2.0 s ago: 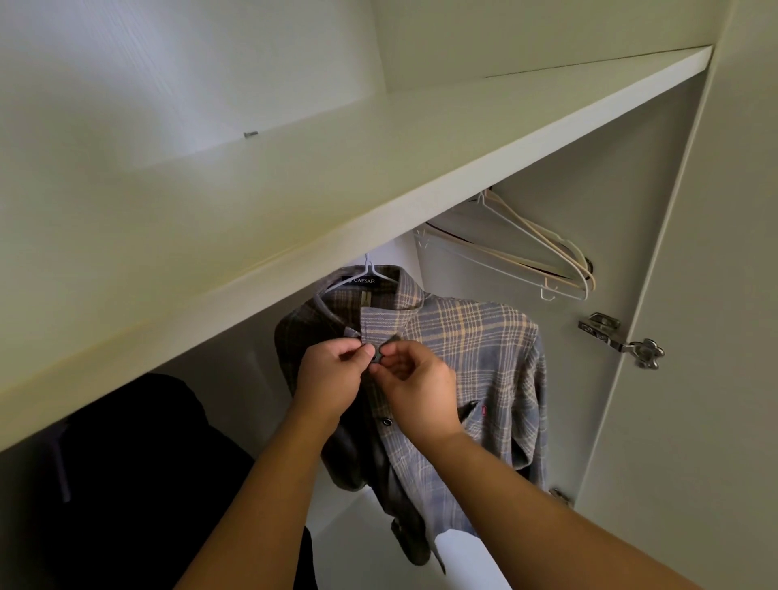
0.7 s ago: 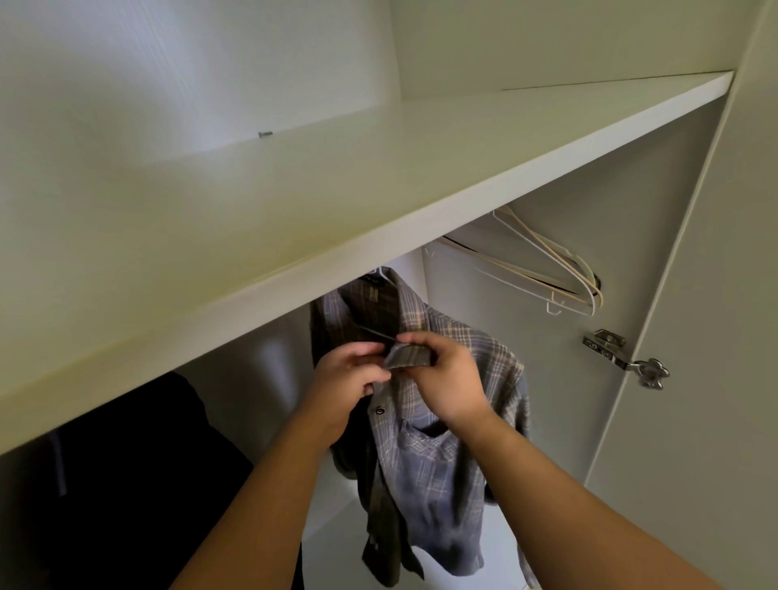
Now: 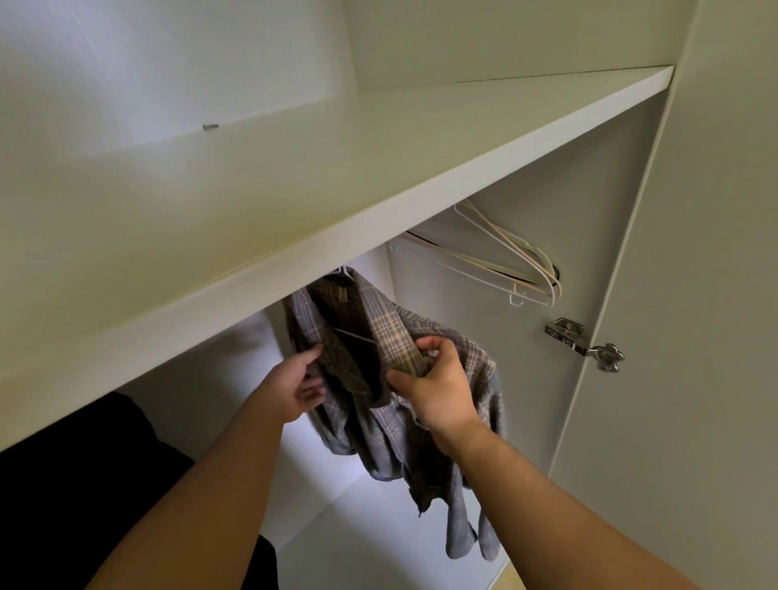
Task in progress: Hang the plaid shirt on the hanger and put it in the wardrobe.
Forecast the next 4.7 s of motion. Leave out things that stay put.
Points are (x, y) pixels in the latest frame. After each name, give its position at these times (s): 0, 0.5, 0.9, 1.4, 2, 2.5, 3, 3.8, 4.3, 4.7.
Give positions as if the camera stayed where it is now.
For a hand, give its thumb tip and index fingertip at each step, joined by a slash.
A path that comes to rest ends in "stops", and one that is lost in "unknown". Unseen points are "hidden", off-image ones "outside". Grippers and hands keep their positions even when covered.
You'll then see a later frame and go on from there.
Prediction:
grey plaid shirt: (401, 395) (395, 400) (383, 408) (380, 420) (400, 411) (400, 409) (392, 412) (396, 407) (390, 414) (384, 418)
left hand: (325, 346)/(322, 372) (309, 356)/(297, 367) (304, 359)/(304, 370) (352, 382)/(350, 377) (352, 368)/(350, 363) (351, 387)/(366, 366) (363, 338)/(378, 330) (372, 351)/(372, 339) (371, 350)/(370, 340) (371, 361)/(368, 340)
right hand: (382, 374)/(411, 344) (404, 367)/(401, 374) (386, 380)/(392, 374) (388, 377)/(399, 356) (402, 369)/(415, 351) (402, 360)/(414, 341) (395, 362)/(396, 347) (382, 355)/(388, 338) (379, 362)/(401, 348) (375, 375)/(391, 353)

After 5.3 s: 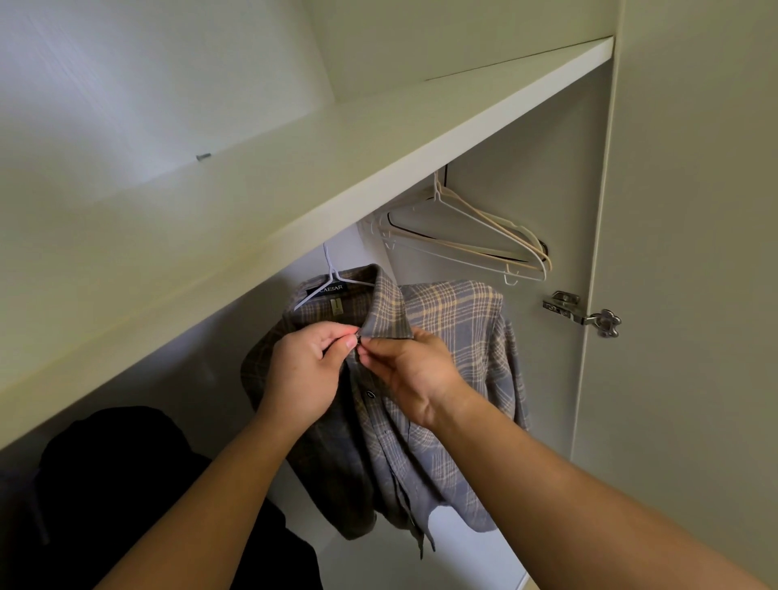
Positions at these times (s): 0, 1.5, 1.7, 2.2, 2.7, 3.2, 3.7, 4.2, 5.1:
grey plaid shirt: (387, 395) (381, 395) (378, 395) (370, 398) (378, 404) (384, 399) (386, 394) (368, 400) (374, 398)
left hand: (347, 338)/(356, 327) (358, 347)/(369, 342) (380, 385)/(372, 348) (368, 406)/(344, 379) (335, 384)/(336, 323) (400, 442)/(414, 436) (391, 410)/(389, 427) (380, 395)/(374, 395) (355, 490)/(344, 486)
right hand: (361, 343)/(361, 332) (381, 433)/(396, 415) (385, 414)/(389, 413) (400, 411)/(395, 414) (405, 416)/(400, 424) (416, 417)/(404, 415) (405, 439)/(406, 415) (392, 457)/(400, 440) (446, 450)/(434, 448)

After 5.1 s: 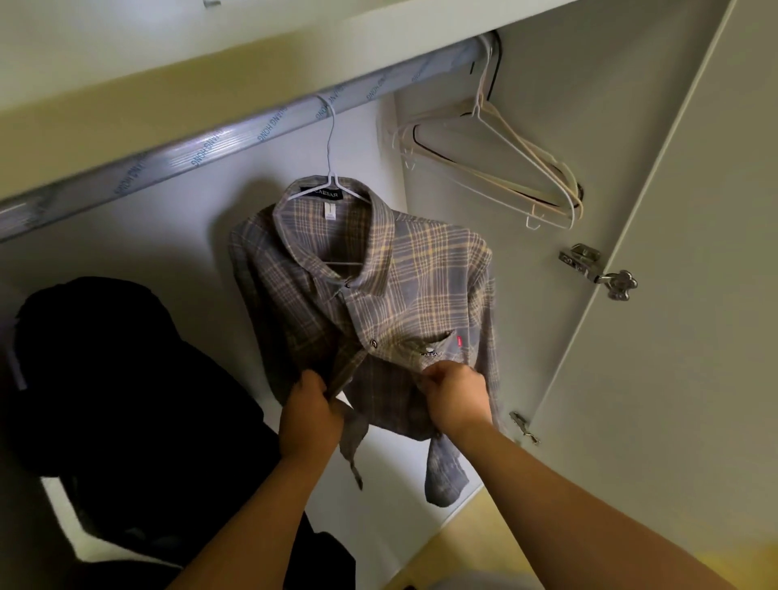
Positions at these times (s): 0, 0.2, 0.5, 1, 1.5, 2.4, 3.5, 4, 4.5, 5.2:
grey plaid shirt: (368, 316) (374, 315) (387, 312) (375, 312) (368, 311) (366, 310) (365, 309) (366, 309) (369, 306) (363, 309)
left hand: (336, 398)/(325, 392) (340, 407)/(333, 407) (339, 415)/(341, 413) (373, 410)/(373, 401) (381, 401)/(387, 391) (382, 389)/(385, 383) (378, 377)/(383, 373) (368, 346)/(365, 340) (392, 383)/(402, 371) (354, 371)/(352, 374)
right hand: (431, 377)/(419, 373) (439, 395)/(427, 394) (426, 403)/(420, 400) (402, 402)/(410, 417) (405, 397)/(411, 412) (381, 389)/(394, 388) (391, 378)/(383, 386) (385, 391)/(405, 406) (404, 382)/(387, 370) (402, 378)/(404, 397)

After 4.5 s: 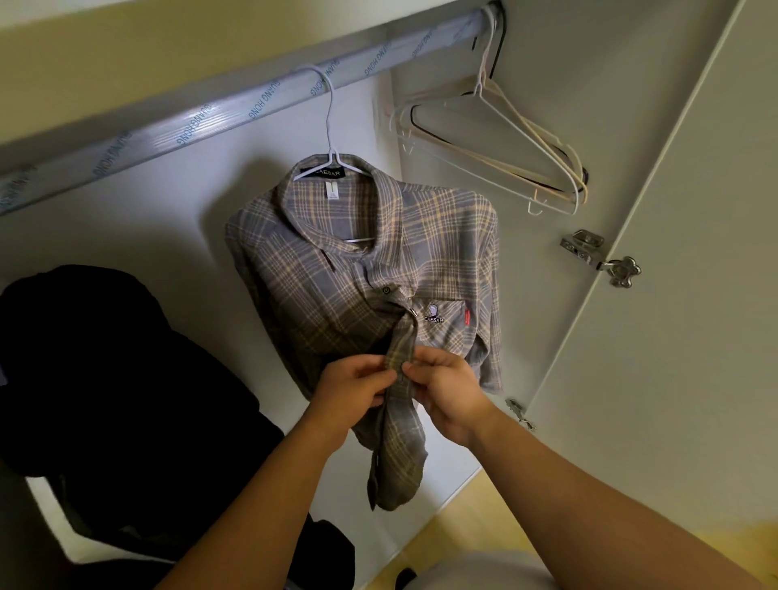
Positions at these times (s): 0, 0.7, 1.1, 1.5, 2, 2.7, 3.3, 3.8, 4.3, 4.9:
left hand: (393, 373)/(402, 361) (353, 361)/(351, 365) (373, 379)/(367, 385) (385, 395)/(393, 372) (382, 382)/(385, 370) (386, 379)/(385, 378) (383, 384)/(391, 384) (393, 368)/(393, 393) (379, 365)/(392, 374) (377, 341)/(378, 340)
right hand: (405, 372)/(387, 360) (402, 368)/(404, 387) (406, 400)/(422, 398) (405, 388)/(409, 400) (405, 396)/(399, 395) (410, 397)/(396, 391) (395, 393)/(401, 393) (392, 387)/(398, 394) (389, 378)/(392, 384) (368, 419)/(382, 403)

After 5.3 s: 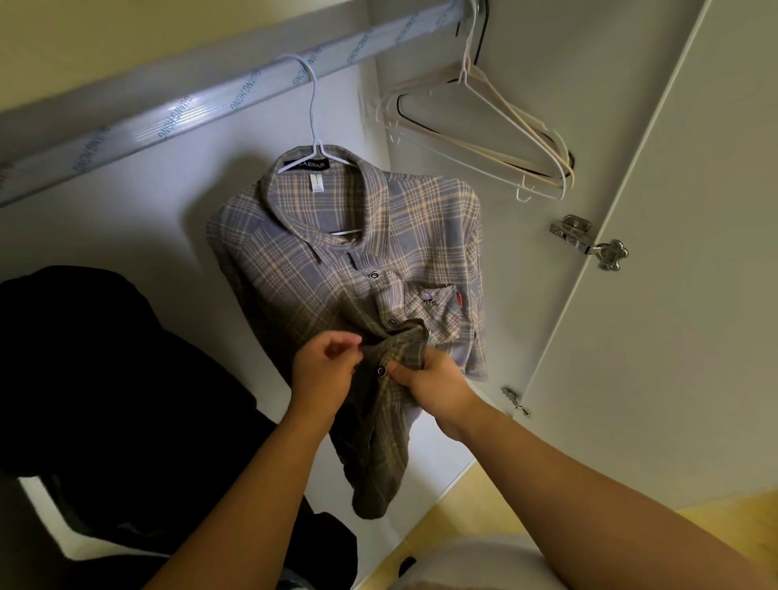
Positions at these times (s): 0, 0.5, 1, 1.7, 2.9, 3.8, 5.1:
left hand: (355, 353)/(360, 340) (366, 354)/(363, 351) (363, 358)/(352, 348) (378, 362)/(379, 357) (380, 371)/(384, 361) (387, 367)/(385, 367) (369, 368)/(376, 370)
right hand: (387, 363)/(387, 363) (391, 366)/(386, 362) (394, 374)/(392, 357) (393, 380)/(397, 362) (389, 385)/(394, 368) (380, 383)/(385, 373) (378, 380)/(381, 366)

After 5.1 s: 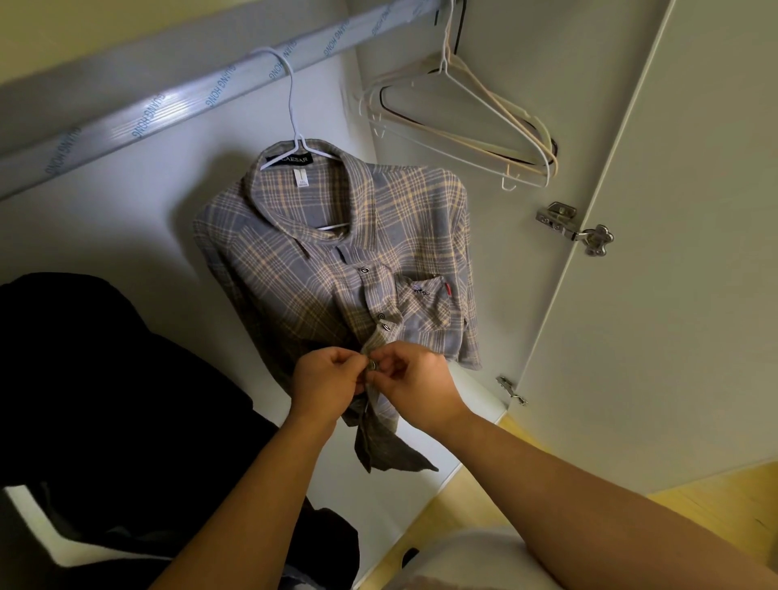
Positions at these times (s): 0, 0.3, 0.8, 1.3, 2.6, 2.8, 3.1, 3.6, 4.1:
left hand: (360, 362)/(367, 364) (379, 355)/(375, 357) (373, 360)/(378, 359) (370, 364)/(375, 361) (389, 387)/(378, 366) (386, 398)/(369, 371) (390, 423)/(384, 407) (384, 414)/(375, 373) (381, 395)/(391, 396)
right hand: (370, 373)/(372, 360) (377, 370)/(376, 362) (374, 374)/(377, 364) (372, 373)/(377, 365) (378, 369)/(381, 378) (367, 383)/(386, 387) (393, 379)/(391, 386) (372, 373)/(381, 393) (392, 381)/(389, 391)

